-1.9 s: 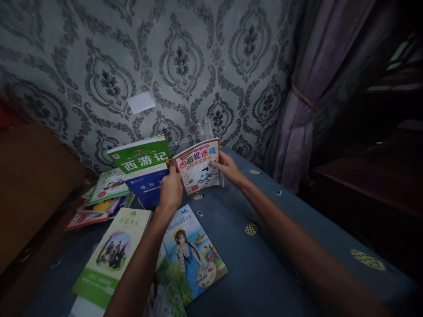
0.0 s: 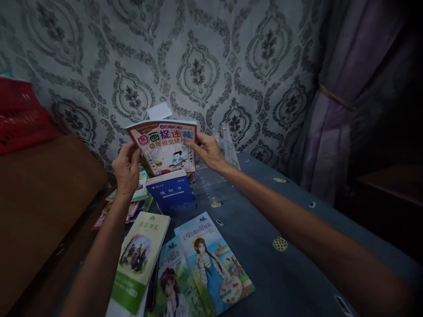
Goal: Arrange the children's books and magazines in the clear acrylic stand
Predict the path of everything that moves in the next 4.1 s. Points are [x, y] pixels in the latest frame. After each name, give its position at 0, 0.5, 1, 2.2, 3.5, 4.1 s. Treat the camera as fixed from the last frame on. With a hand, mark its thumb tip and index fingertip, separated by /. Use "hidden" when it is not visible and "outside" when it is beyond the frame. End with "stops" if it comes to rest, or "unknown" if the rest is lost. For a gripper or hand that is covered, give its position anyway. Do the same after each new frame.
orange-bordered picture puzzle book: [167, 148] [161, 160] [160, 161] [158, 165] [161, 173] [161, 173]
pale green Three Kingdoms book: [137, 258] [137, 258] [137, 258] [137, 258] [135, 260] [123, 270]
left hand: [139, 149]/[140, 146] [140, 161]/[142, 160] [142, 161]/[145, 160] [146, 170]/[148, 172] [134, 237]/[129, 235] [108, 241]/[111, 241]
right hand: [184, 142]/[179, 137] [180, 154]/[178, 155] unknown

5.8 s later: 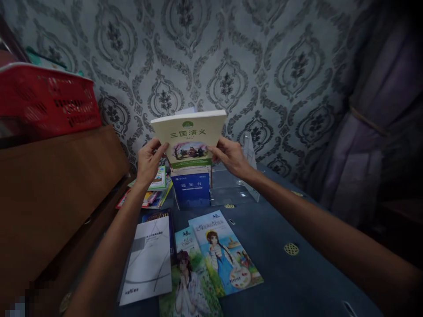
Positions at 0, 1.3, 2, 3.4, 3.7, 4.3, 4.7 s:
pale green Three Kingdoms book: [189, 141] [197, 133] [191, 188] [206, 183] [180, 200] [110, 259] [108, 261]
left hand: [169, 143]/[168, 148] [177, 136]/[176, 136] [175, 190]/[176, 192] [185, 183]/[186, 187] [161, 187]/[164, 187] [108, 234]/[106, 240] unknown
right hand: [205, 148]/[206, 149] [212, 142]/[214, 145] [205, 192]/[209, 198] [221, 188]/[221, 183] [197, 202]/[196, 199] [169, 232]/[168, 226] [169, 226]/[172, 207]

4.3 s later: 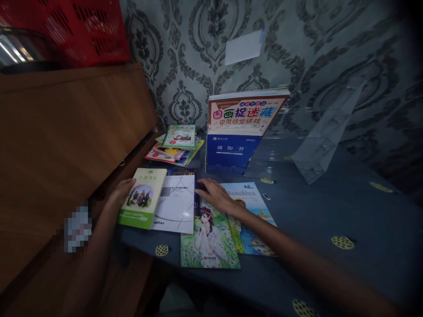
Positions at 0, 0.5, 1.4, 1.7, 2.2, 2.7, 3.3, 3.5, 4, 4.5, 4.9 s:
white booklet with gray curved lines: [176, 203] [179, 202] [185, 206] [184, 197] [205, 181] [227, 157] [232, 153] [231, 152] [234, 154] [230, 166] [213, 199]
dark blue illustrated storybook: [188, 174] [188, 174] [188, 174] [188, 174] [188, 174] [188, 174] [188, 174] [188, 174] [188, 174] [188, 174] [181, 194]
right hand: [196, 190]/[195, 184] [195, 184]/[200, 168] [201, 188]/[204, 177] [197, 190]/[197, 192] [219, 181]/[218, 186] [243, 163]/[241, 170] [246, 160]/[247, 166] [244, 160]/[246, 166] [249, 159]/[250, 167] [246, 173]/[247, 177] [223, 197]/[228, 201]

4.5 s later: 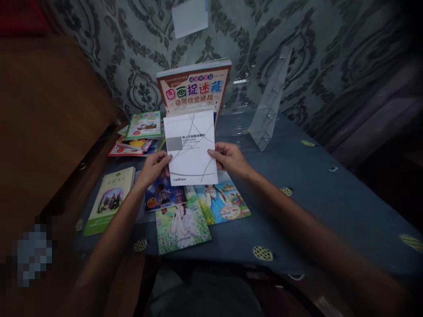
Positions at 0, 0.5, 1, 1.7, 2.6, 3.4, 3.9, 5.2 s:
white booklet with gray curved lines: [192, 148] [179, 183] [177, 185] [147, 192] [150, 194] stops
dark blue illustrated storybook: [163, 192] [149, 186] [139, 195] [111, 201] stops
green-bordered picture puzzle book: [144, 125] [144, 125] [144, 125] [144, 125] [144, 125] [144, 125] hidden [140, 150]
left hand: [175, 156]/[169, 165] [146, 182]/[145, 178] [139, 185]/[137, 182] [97, 197]/[99, 196] [191, 267]/[193, 216] [147, 135]/[144, 137] unknown
right hand: [205, 152]/[209, 156] [191, 179]/[197, 182] [190, 178]/[192, 178] [164, 182]/[165, 182] [214, 187]/[214, 173] [222, 186]/[216, 176] [223, 187]/[217, 176] [149, 167]/[150, 169]

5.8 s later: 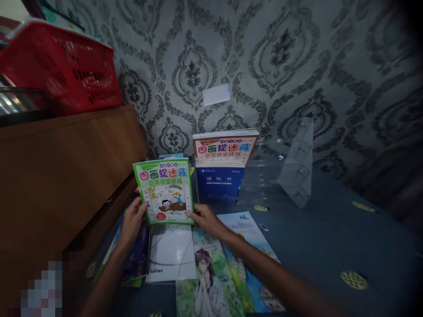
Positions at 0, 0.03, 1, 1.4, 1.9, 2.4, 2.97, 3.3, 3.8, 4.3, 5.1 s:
green-bordered picture puzzle book: [165, 191] [166, 190] [203, 201] [233, 212] [245, 267] [247, 273] [324, 186] [328, 128] [316, 139] [295, 145] [277, 154]
left hand: [149, 202]/[151, 199] [149, 201]/[151, 198] [185, 210]/[182, 206] [210, 207]/[206, 210] [220, 249]/[213, 241] [223, 253]/[214, 246] [295, 193]/[287, 193] [302, 134]/[289, 129] [287, 143]/[283, 140] unknown
right hand: [182, 214]/[185, 218] [183, 213]/[185, 217] [233, 203]/[222, 197] [262, 206]/[245, 203] [258, 222]/[256, 224] [259, 219]/[256, 223] [395, 193]/[361, 187] [395, 131]/[361, 126] [375, 141]/[343, 136] [343, 145]/[325, 142] [316, 150]/[314, 153]

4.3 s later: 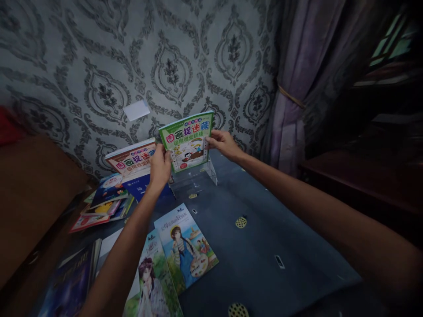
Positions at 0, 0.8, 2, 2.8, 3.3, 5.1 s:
green-bordered picture puzzle book: [188, 144] [186, 151] [190, 156] [191, 155] [188, 154] [223, 120]
right hand: [202, 139]/[200, 138] [202, 144]/[202, 146] [199, 153]/[198, 151] [197, 154]/[200, 155] [190, 153]/[201, 157] [220, 127]/[225, 129]

